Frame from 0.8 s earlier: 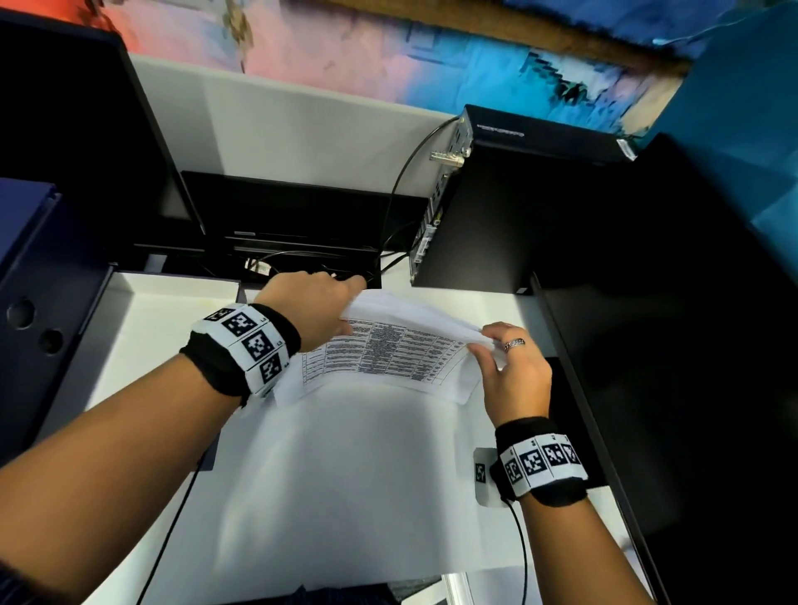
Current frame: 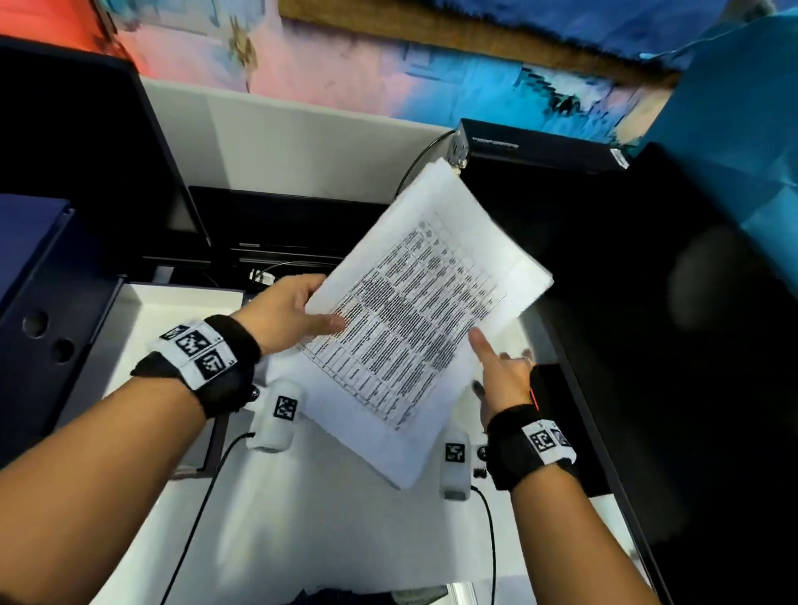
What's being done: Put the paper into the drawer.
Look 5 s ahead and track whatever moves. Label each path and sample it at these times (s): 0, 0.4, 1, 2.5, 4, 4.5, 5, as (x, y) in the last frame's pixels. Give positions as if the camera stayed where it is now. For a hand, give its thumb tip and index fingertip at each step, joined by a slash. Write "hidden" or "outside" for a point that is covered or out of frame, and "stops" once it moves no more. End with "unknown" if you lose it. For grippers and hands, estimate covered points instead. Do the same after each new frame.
stack of printed white paper: (405, 318) (414, 279) (403, 310) (378, 380) (289, 366) (231, 359) (241, 355)
left hand: (347, 326)/(353, 302) (348, 285)/(339, 258) (369, 243)/(354, 227) (339, 363)/(316, 358) (206, 383)/(209, 390) (215, 416)/(217, 417) (184, 412)/(182, 424)
right hand: (469, 331)/(517, 345) (460, 317)/(475, 300) (504, 272)/(493, 272) (415, 388)/(430, 371) (364, 330)/(349, 326) (334, 296)/(304, 309) (339, 273)/(314, 290)

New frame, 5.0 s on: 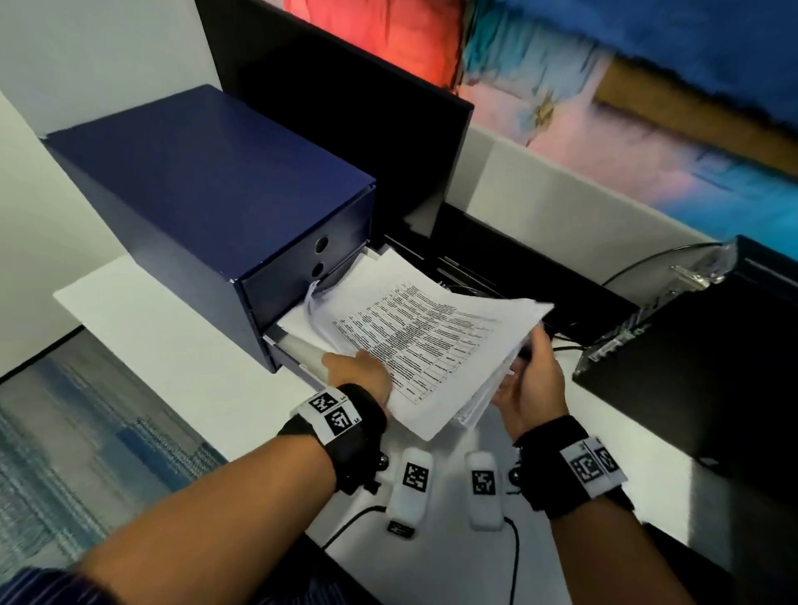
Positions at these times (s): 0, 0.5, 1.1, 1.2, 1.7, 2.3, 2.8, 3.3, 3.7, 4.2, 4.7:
stack of printed white paper: (414, 337) (460, 382) (566, 354) (584, 352) (573, 375) (564, 370) (572, 357) (534, 294) (551, 344) (535, 396) (511, 386)
left hand: (355, 352)/(346, 361) (402, 359)/(392, 364) (487, 329)/(488, 314) (491, 331)/(488, 314) (544, 320)/(515, 282) (545, 313)/(524, 276) (521, 298)/(528, 273) (473, 263)/(455, 240) (442, 274)/(448, 255) (480, 366)/(464, 346) (456, 301)/(451, 298)
right hand: (530, 316)/(496, 319) (635, 399)/(561, 386) (587, 398)/(606, 389) (596, 399)/(618, 396) (677, 381)/(684, 382) (604, 395)/(633, 397) (576, 406)/(595, 398) (580, 390)/(597, 378) (630, 408)/(646, 401) (583, 460)/(603, 462) (602, 443)/(610, 426)

